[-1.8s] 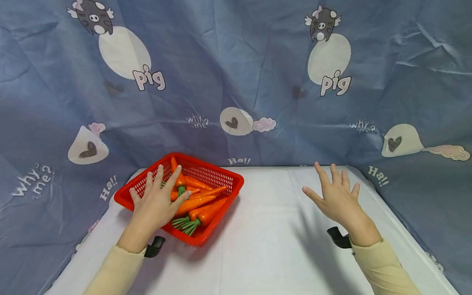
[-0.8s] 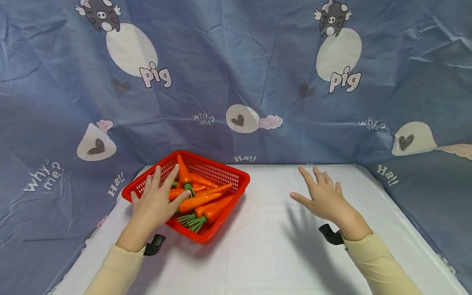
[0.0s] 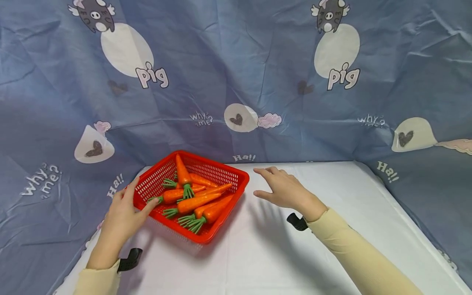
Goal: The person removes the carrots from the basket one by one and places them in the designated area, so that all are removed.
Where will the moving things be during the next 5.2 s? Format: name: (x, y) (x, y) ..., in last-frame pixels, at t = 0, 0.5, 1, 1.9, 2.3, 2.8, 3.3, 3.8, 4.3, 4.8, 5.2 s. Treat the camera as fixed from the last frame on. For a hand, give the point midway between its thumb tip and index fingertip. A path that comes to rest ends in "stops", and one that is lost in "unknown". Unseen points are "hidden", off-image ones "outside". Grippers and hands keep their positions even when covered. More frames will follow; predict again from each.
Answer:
orange toy carrot with green top: (204, 199) (204, 199) (204, 199) (204, 199) (199, 202) (199, 202) (200, 203) (200, 201) (202, 196) (206, 186) (211, 178)
left hand: (143, 189) (130, 199) (127, 202) stops
right hand: (250, 181) (224, 182) (205, 185) (194, 200) (194, 202) (194, 203) (195, 202) (196, 200) (198, 194) (202, 185) (208, 177)

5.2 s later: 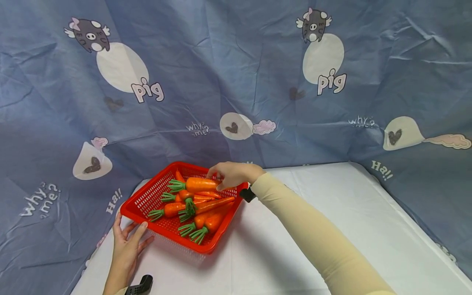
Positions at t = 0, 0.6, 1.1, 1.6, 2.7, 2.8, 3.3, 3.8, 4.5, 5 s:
orange toy carrot with green top: (209, 185) (223, 175) (236, 170) (254, 172) (284, 193) (285, 194) (283, 200) (278, 202) (274, 202) (273, 202)
right hand: (207, 185) (222, 177) (236, 173) (252, 176) (281, 196) (282, 197) (281, 204) (276, 208) stops

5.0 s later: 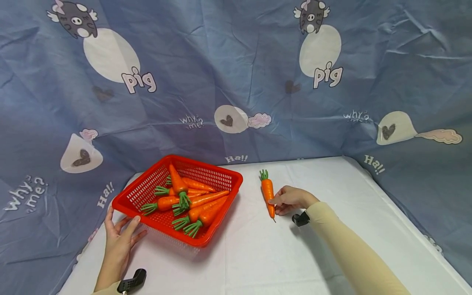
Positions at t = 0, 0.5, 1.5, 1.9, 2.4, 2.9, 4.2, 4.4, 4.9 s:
orange toy carrot with green top: (268, 197) (267, 197) (245, 193) stops
right hand: (267, 203) (267, 203) (261, 179) (246, 174) (224, 179) (207, 194) (202, 213) stops

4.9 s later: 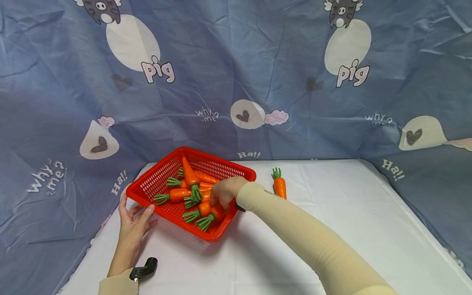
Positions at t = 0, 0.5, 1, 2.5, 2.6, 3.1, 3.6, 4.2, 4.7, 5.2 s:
orange toy carrot with green top: (221, 209) (221, 209) (221, 208) (220, 188) (220, 186) (226, 179) (237, 174) (251, 173) (264, 174) (277, 177)
right hand: (215, 208) (216, 210) (216, 208) (210, 189) (211, 187) (213, 178) (223, 173) (237, 169) (251, 169) (265, 170)

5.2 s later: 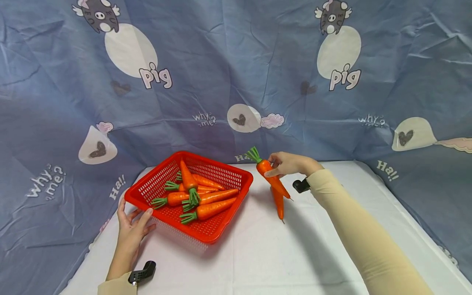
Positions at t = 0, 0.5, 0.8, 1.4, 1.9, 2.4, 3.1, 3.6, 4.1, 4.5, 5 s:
orange toy carrot with green top: (273, 179) (284, 182) (287, 184) (291, 189) (292, 193) (293, 198) (292, 199) (292, 200) (288, 195) stops
right hand: (262, 172) (273, 174) (277, 177) (283, 181) (285, 186) (287, 190) (286, 192) (288, 192) (291, 180) (282, 176) (264, 171)

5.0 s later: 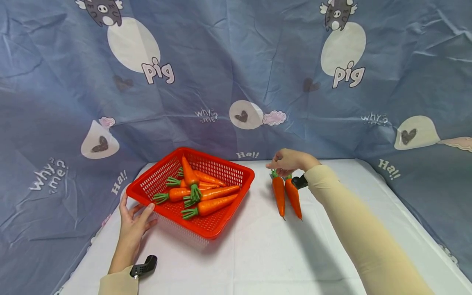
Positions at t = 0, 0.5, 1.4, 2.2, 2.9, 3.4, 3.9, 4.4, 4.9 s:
right hand: (266, 168) (247, 170) (220, 182) (203, 197) (201, 207) stops

